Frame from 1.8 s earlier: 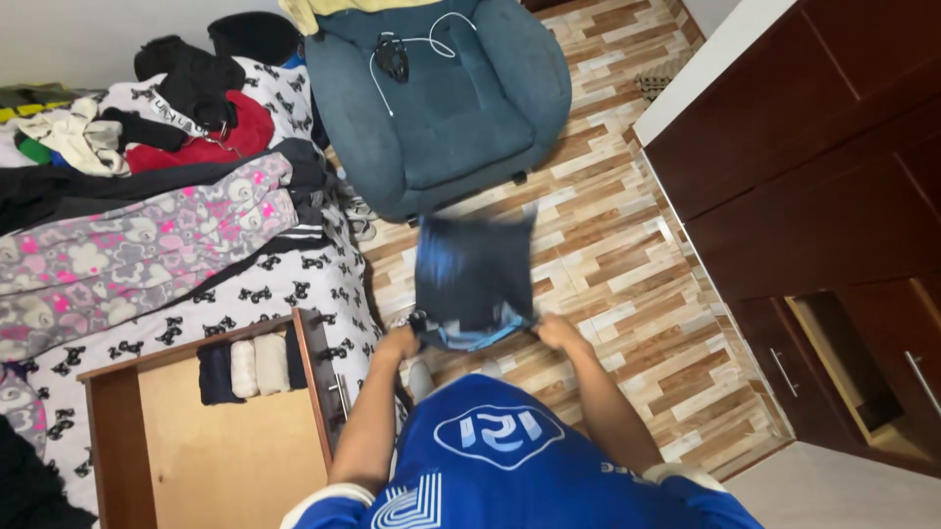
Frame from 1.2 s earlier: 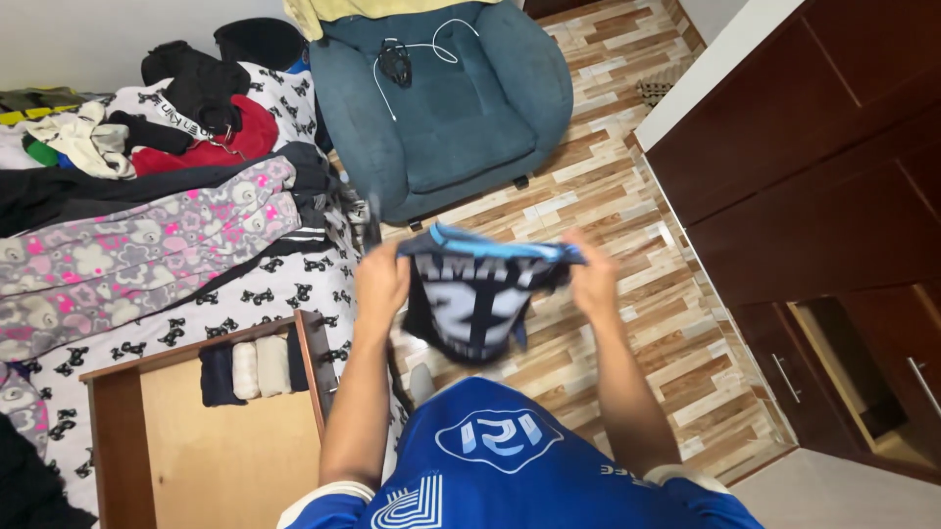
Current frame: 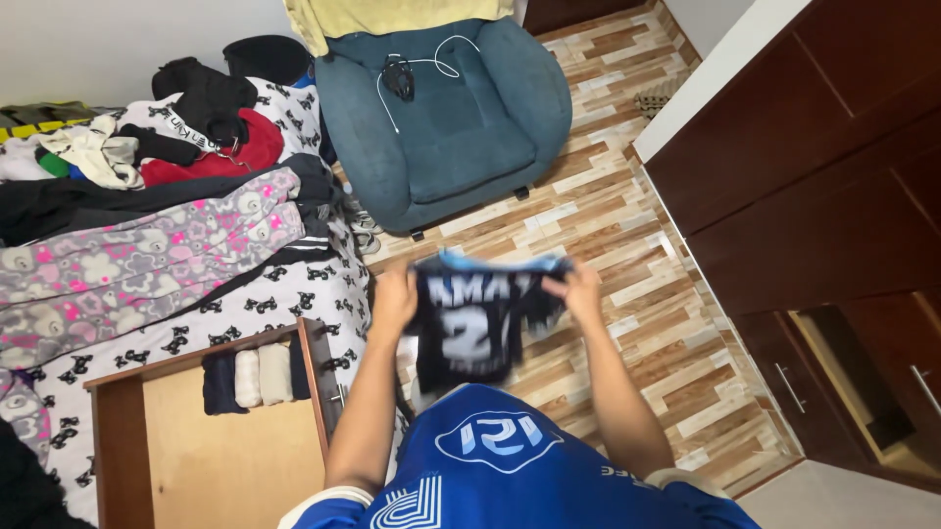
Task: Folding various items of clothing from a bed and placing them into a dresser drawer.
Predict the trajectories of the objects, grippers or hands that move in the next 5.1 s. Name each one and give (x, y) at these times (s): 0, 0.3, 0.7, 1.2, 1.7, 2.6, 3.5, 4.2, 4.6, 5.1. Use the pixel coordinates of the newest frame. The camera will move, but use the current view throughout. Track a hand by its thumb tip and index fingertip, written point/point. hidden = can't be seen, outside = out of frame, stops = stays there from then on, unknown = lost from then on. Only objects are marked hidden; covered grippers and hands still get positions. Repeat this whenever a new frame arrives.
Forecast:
black and blue number 22 jersey: (478, 316) (495, 222) (483, 326) (483, 304) (476, 253) (494, 236) (485, 336) (469, 286) (483, 356) (493, 213)
left hand: (412, 275)/(409, 266) (406, 239)/(397, 213) (420, 338)/(410, 339) (405, 264)/(409, 247) (413, 319)/(409, 319) (384, 235)/(376, 204) (414, 301)/(409, 303) (413, 350)/(410, 344) (422, 341)/(410, 342) (414, 252)/(412, 231)
right hand: (565, 273)/(557, 264) (573, 251)/(593, 222) (543, 334)/(547, 337) (574, 265)/(567, 246) (542, 312)/(542, 312) (606, 239)/(605, 214) (554, 293)/(549, 286) (543, 332)/(548, 332) (543, 326)/(538, 328) (588, 247)/(577, 219)

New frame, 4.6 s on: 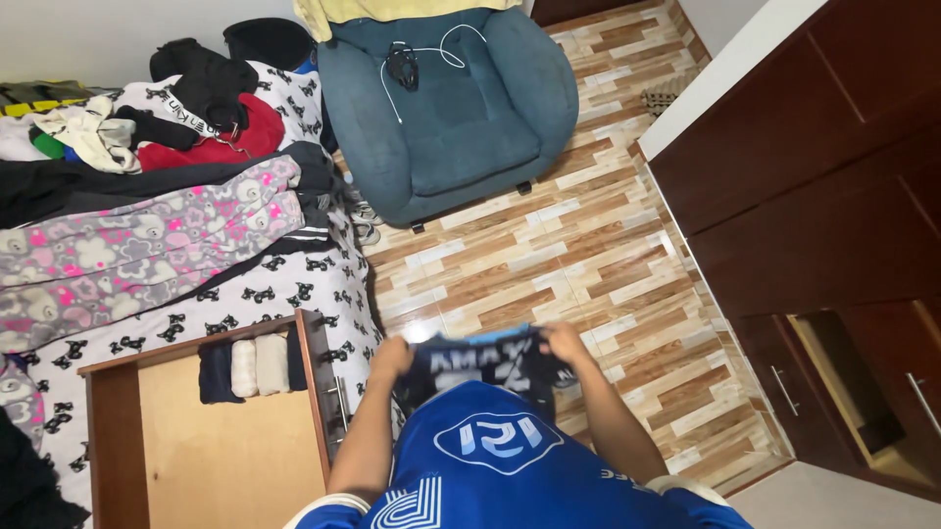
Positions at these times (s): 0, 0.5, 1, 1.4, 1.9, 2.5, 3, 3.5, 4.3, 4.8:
black and blue number 22 jersey: (478, 363) (492, 225) (484, 358) (484, 319) (482, 236) (480, 349) (506, 208) (476, 357) (511, 213) (480, 355)
left hand: (417, 347)/(405, 347) (411, 261)/(410, 240) (416, 350)/(403, 349) (419, 280)/(411, 281) (412, 300)/(401, 297) (413, 310)/(407, 317) (401, 243)/(405, 216) (424, 343)/(419, 340) (411, 253)/(412, 234) (419, 339)/(408, 337)
right hand: (539, 335)/(534, 336) (587, 263)/(576, 234) (540, 331)/(543, 334) (563, 278)/(559, 265) (559, 287)/(560, 294) (547, 312)/(542, 314) (606, 243)/(612, 218) (541, 332)/(544, 338) (597, 248)/(590, 225) (550, 326)/(555, 327)

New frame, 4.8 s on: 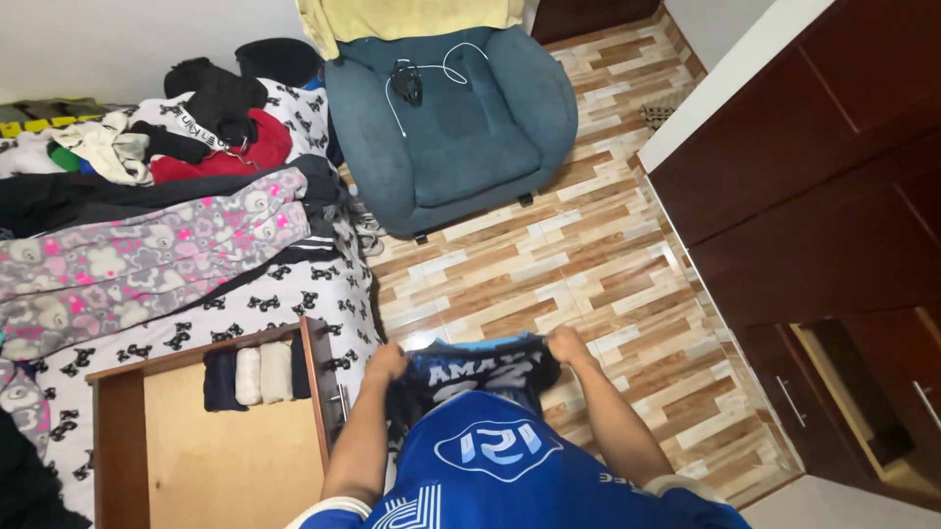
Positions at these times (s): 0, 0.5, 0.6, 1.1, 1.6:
black and blue number 22 jersey: (473, 370) (493, 254) (486, 250) (478, 366) (490, 283)
left hand: (412, 355)/(401, 353) (367, 263)/(374, 235) (387, 268)/(389, 243) (414, 361)/(401, 360) (392, 248)/(396, 231)
right hand: (542, 340)/(548, 340) (636, 267)/(644, 234) (595, 265)/(598, 241) (545, 347)/(553, 351) (617, 249)/(617, 223)

